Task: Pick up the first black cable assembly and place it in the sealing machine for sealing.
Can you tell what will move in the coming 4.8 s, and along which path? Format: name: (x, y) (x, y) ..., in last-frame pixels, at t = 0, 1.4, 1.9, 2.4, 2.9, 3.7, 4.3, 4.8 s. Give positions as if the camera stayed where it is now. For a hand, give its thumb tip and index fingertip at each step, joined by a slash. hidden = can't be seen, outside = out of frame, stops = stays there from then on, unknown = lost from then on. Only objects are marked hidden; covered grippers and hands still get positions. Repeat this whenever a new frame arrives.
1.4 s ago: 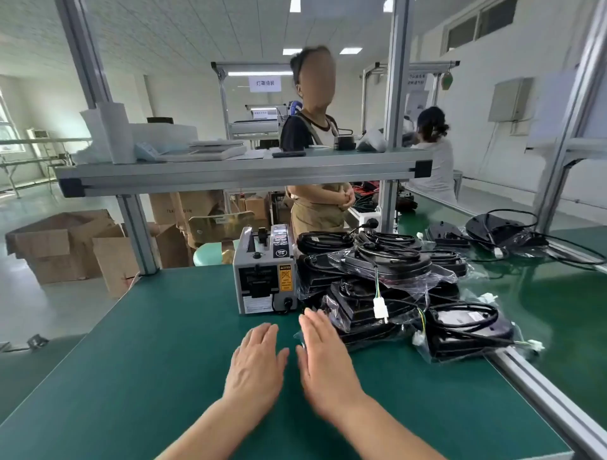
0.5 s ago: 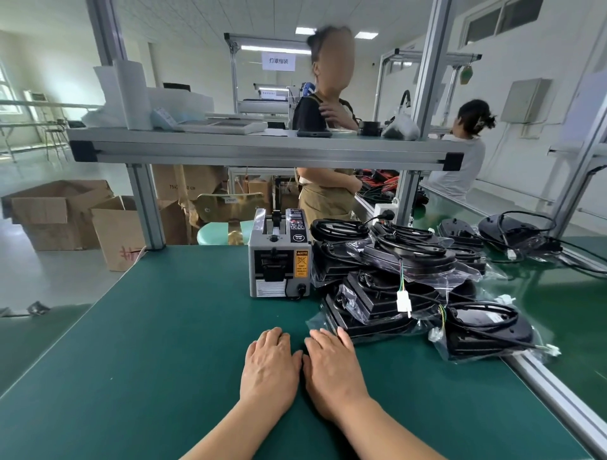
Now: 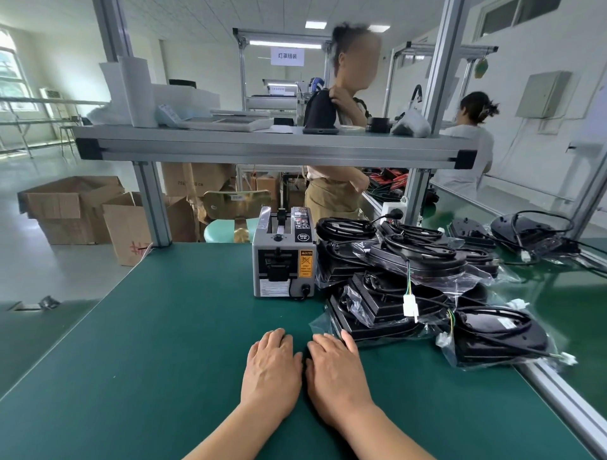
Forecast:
black cable assembly in clear plastic wrap: (419, 257) (419, 257) (419, 257) (419, 257) (416, 257) (332, 323) (322, 348) (332, 356)
left hand: (299, 345)/(293, 333) (298, 340)/(293, 315) (298, 346)/(291, 319) (288, 313)/(296, 295) (309, 312)/(319, 293) (325, 308)/(293, 248) (322, 344)/(311, 305) (329, 342)/(326, 306)
right hand: (308, 349)/(304, 344) (298, 401)/(304, 381) (319, 338)/(313, 320) (465, 244)/(495, 267) (429, 249)/(470, 257) (364, 323)/(388, 249) (355, 330)/(358, 267) (331, 357)/(319, 308)

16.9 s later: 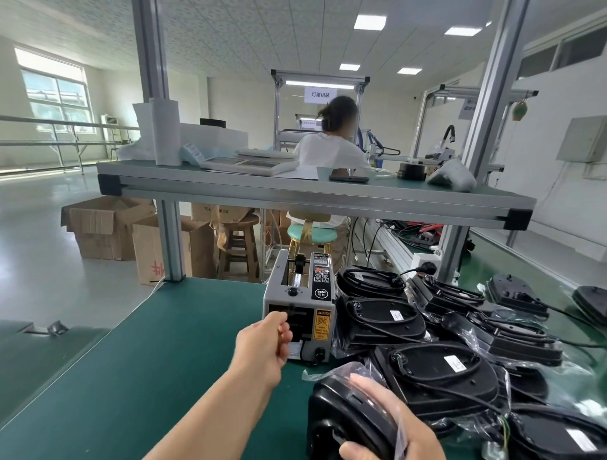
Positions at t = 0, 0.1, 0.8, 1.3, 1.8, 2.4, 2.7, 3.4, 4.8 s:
black cable assembly in clear plastic wrap: hidden (351, 430) (349, 451) (352, 450) (352, 448) (345, 451) (348, 446) outside (343, 432)
left hand: (288, 318)/(283, 324) (294, 324)/(281, 333) (350, 408)/(346, 416) (346, 407)/(344, 419) (343, 407)/(337, 405) (360, 434)/(324, 389) (339, 444)/(310, 367) outside/(348, 399) (293, 315)/(290, 318)

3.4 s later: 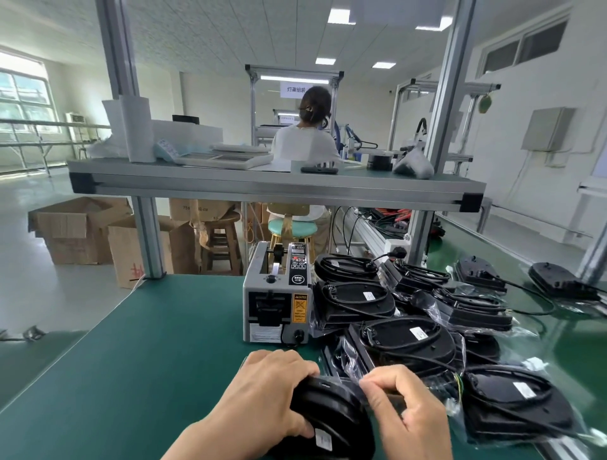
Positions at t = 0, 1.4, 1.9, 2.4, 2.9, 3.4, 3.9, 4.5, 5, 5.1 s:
black cable assembly in clear plastic wrap: (329, 420) (317, 397) (320, 411) (315, 417) (318, 416) (318, 416) stops
left hand: (320, 426)/(322, 370) (273, 302)/(270, 305) (324, 373)/(318, 386) (321, 396)/(321, 414) (323, 393)/(319, 413) (333, 398)/(329, 407) (334, 394)/(328, 399) (334, 390)/(318, 385) (324, 408)/(314, 395) (329, 416)/(318, 401)
right hand: (360, 387)/(361, 394) outside/(334, 406) (318, 448)/(336, 407) (339, 428)/(350, 429) (365, 428)/(353, 435) (329, 455)/(350, 432) (326, 456)/(347, 431) (325, 454)/(344, 422) (326, 373)/(335, 359) (305, 359)/(317, 349)

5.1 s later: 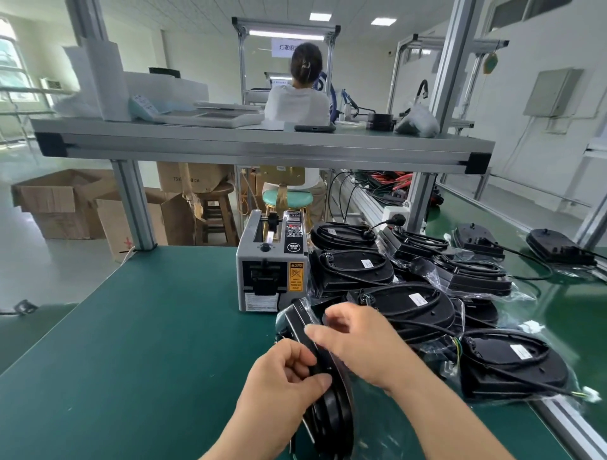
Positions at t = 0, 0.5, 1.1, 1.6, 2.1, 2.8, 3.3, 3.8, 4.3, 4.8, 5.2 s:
black cable assembly in clear plastic wrap: (320, 379) (315, 369) (315, 370) (315, 379) (314, 377) (312, 379) (311, 379) (310, 380) (333, 375) (337, 351) (341, 349)
left hand: (329, 383)/(317, 369) (261, 284)/(266, 290) (261, 275)/(256, 276) (296, 311)/(285, 315) (295, 313)/(288, 321) (294, 311)/(285, 318) (296, 306)/(293, 315) (294, 306)/(296, 313) (345, 344)/(345, 350) (266, 281)/(266, 286) (267, 274)/(263, 277)
right hand: (303, 328)/(315, 318) (302, 319)/(315, 285) (297, 324)/(307, 310) (289, 336)/(291, 325) (289, 337)/(289, 327) (289, 337)/(287, 329) (282, 337)/(291, 330) (292, 372)/(292, 332) (307, 376)/(309, 319) (352, 311)/(334, 299) (373, 309)/(350, 301)

